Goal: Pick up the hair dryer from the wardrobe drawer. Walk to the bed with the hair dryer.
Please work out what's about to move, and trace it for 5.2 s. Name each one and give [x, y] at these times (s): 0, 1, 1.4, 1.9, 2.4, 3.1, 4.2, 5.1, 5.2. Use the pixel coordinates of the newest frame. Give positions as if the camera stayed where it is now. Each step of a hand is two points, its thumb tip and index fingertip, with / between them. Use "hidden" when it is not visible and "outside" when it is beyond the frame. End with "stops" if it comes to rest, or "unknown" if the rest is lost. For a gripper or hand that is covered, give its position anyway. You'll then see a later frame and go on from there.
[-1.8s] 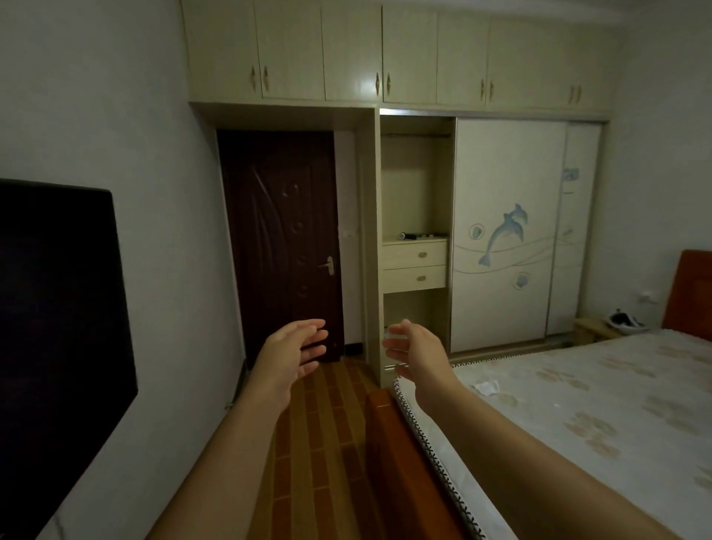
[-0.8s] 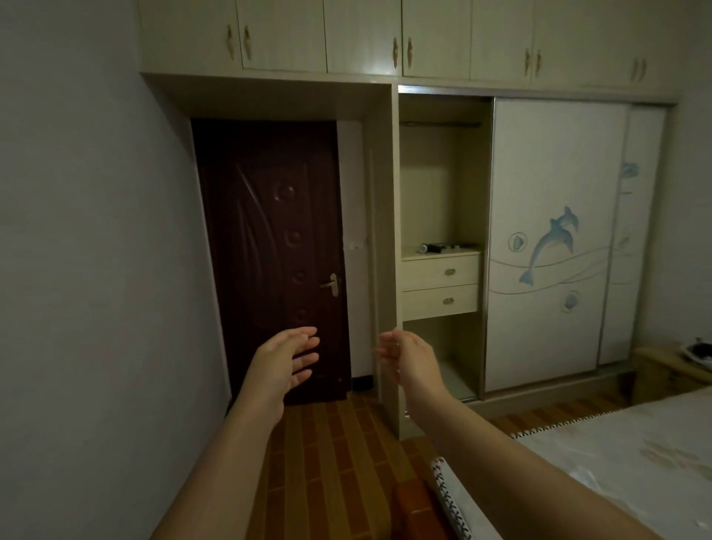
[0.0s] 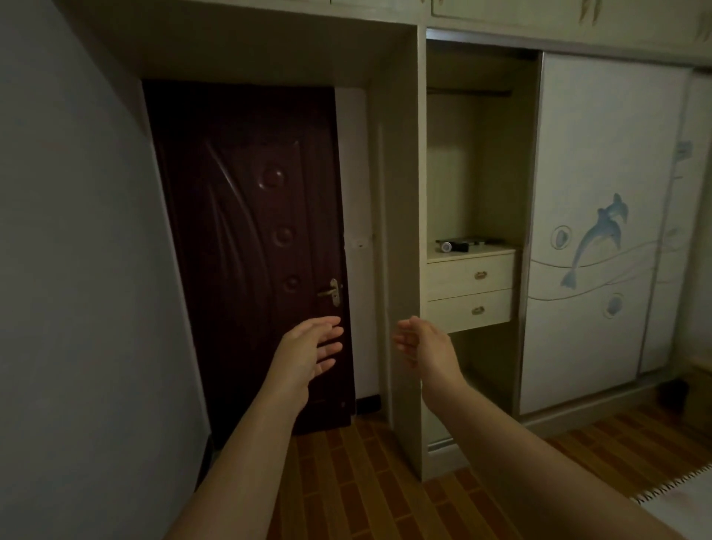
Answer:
black hair dryer with silver ring: [453, 246] [453, 246] [453, 246] [453, 246] [453, 246] [446, 246] [445, 243] [313, 299] [288, 311]
left hand: [328, 324]/[341, 317] [372, 252]/[377, 249] [418, 246]/[423, 245] [460, 233]/[465, 232] [457, 230]/[461, 228] [447, 236]/[447, 234] [437, 258]/[435, 256] [333, 316]/[323, 314] [310, 331]/[299, 328]
right hand: [414, 321]/[396, 326] [412, 254]/[403, 256] [451, 249]/[445, 252] [488, 237]/[483, 238] [470, 234]/[469, 234] [449, 252]/[447, 250] [450, 249]/[445, 254] [325, 309]/[322, 309] [303, 321]/[298, 322]

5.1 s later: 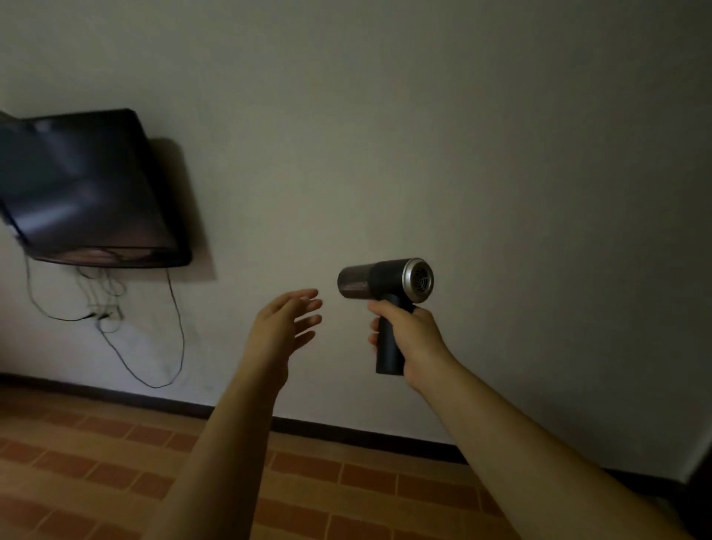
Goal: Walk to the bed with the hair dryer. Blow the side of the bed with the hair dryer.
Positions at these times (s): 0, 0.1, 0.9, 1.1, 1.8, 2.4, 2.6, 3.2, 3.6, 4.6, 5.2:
black hair dryer with silver ring: [390, 286] [358, 265] [201, 223] [158, 225] outside outside outside outside outside outside outside
left hand: [304, 297]/[317, 289] [282, 276]/[294, 268] [163, 237]/[169, 233] [119, 241]/[127, 237] outside outside outside outside outside outside outside
right hand: [367, 307]/[371, 306] [338, 284]/[342, 283] [194, 234]/[195, 234] [153, 236]/[155, 235] outside outside outside outside outside outside outside

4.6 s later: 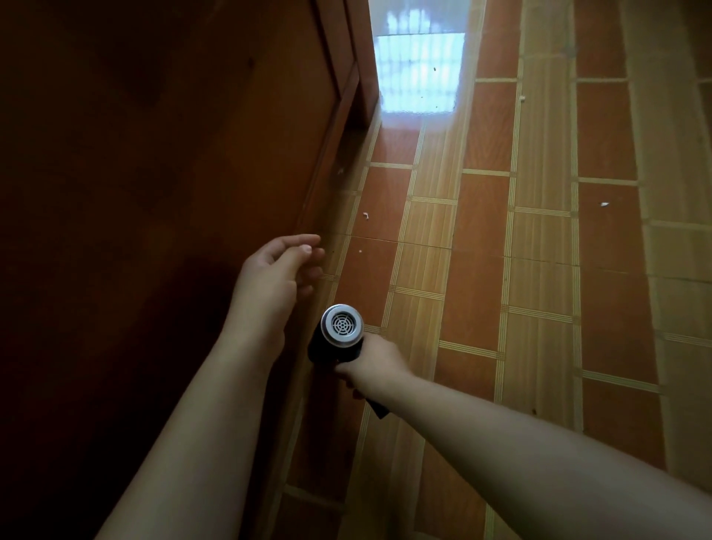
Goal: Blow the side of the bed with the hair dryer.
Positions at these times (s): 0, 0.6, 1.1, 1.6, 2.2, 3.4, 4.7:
black hair dryer with silver ring: [337, 340] [352, 279] [372, 207] [371, 204] [360, 188] [366, 126] [364, 188]
left hand: [306, 247]/[320, 235] [299, 220]/[315, 208] [310, 144]/[329, 138] [336, 139]/[348, 131] [333, 128]/[346, 118] [339, 94]/[351, 85] [338, 137]/[351, 130]
right hand: [331, 366]/[336, 356] [336, 303]/[344, 294] [357, 231]/[373, 228] [365, 224]/[382, 214] [361, 204]/[378, 196] [353, 135]/[367, 145] [349, 200]/[359, 203]

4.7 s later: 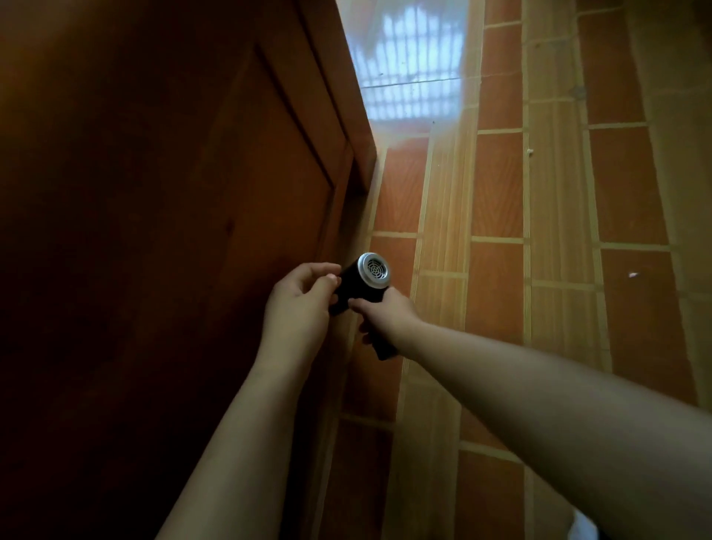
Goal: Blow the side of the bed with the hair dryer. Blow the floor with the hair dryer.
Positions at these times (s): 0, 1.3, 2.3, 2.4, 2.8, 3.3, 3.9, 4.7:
black hair dryer with silver ring: [366, 284] [372, 205] [330, 493] [321, 526] [328, 518] [373, 265] [378, 232] [553, 120]
left hand: [330, 274]/[344, 263] [312, 262]/[320, 250] [245, 494]/[257, 461] [235, 515]/[249, 483] [257, 508]/[272, 480] [303, 345]/[312, 328] [330, 278]/[339, 267] [500, 101]/[514, 95]
right hand: [351, 303]/[362, 296] [362, 224]/[374, 217] [308, 532]/[328, 488] outside/[321, 520] outside/[314, 522] [359, 283]/[374, 278] [365, 250]/[381, 240] [540, 135]/[563, 138]

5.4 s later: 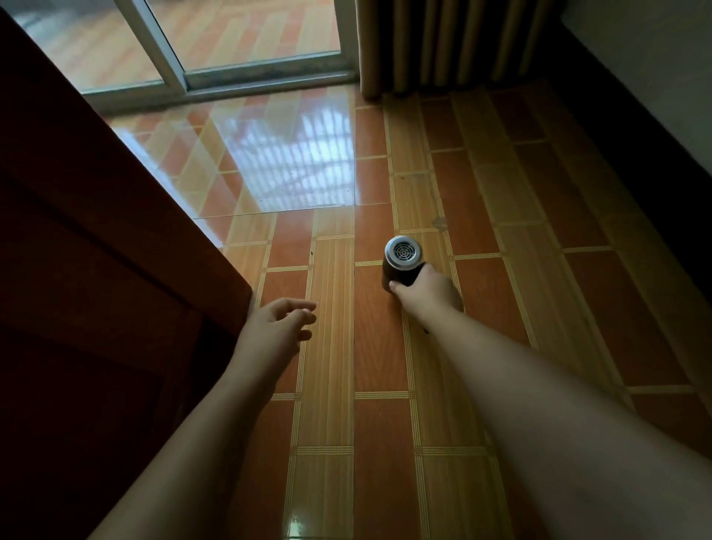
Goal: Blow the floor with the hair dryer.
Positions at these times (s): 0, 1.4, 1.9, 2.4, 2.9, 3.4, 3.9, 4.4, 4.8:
black hair dryer with silver ring: [402, 264] [697, 466] [546, 442] outside outside outside outside [697, 291] [471, 221]
left hand: [306, 309]/[319, 301] [472, 422]/[489, 421] [477, 458]/[495, 457] outside outside outside [569, 485]/[596, 488] [520, 245]/[535, 246] [405, 212]/[414, 216]
right hand: [391, 280]/[417, 276] [670, 486]/[709, 495] [533, 460]/[556, 456] outside outside outside outside [671, 299]/[704, 325] [460, 230]/[476, 238]

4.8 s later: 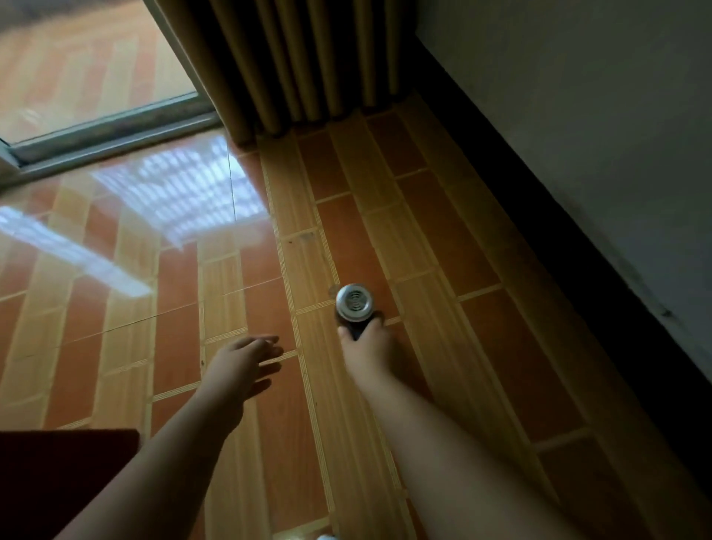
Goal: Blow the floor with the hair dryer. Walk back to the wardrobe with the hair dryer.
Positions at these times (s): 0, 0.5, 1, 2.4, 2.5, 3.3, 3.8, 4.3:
black hair dryer with silver ring: [354, 310] [477, 285] [492, 319] hidden hidden hidden hidden hidden
left hand: [267, 344]/[282, 342] [364, 318]/[376, 319] [408, 321]/[420, 320] unknown
right hand: [343, 327]/[364, 325] [461, 298]/[486, 302] [472, 342]/[485, 348] unknown

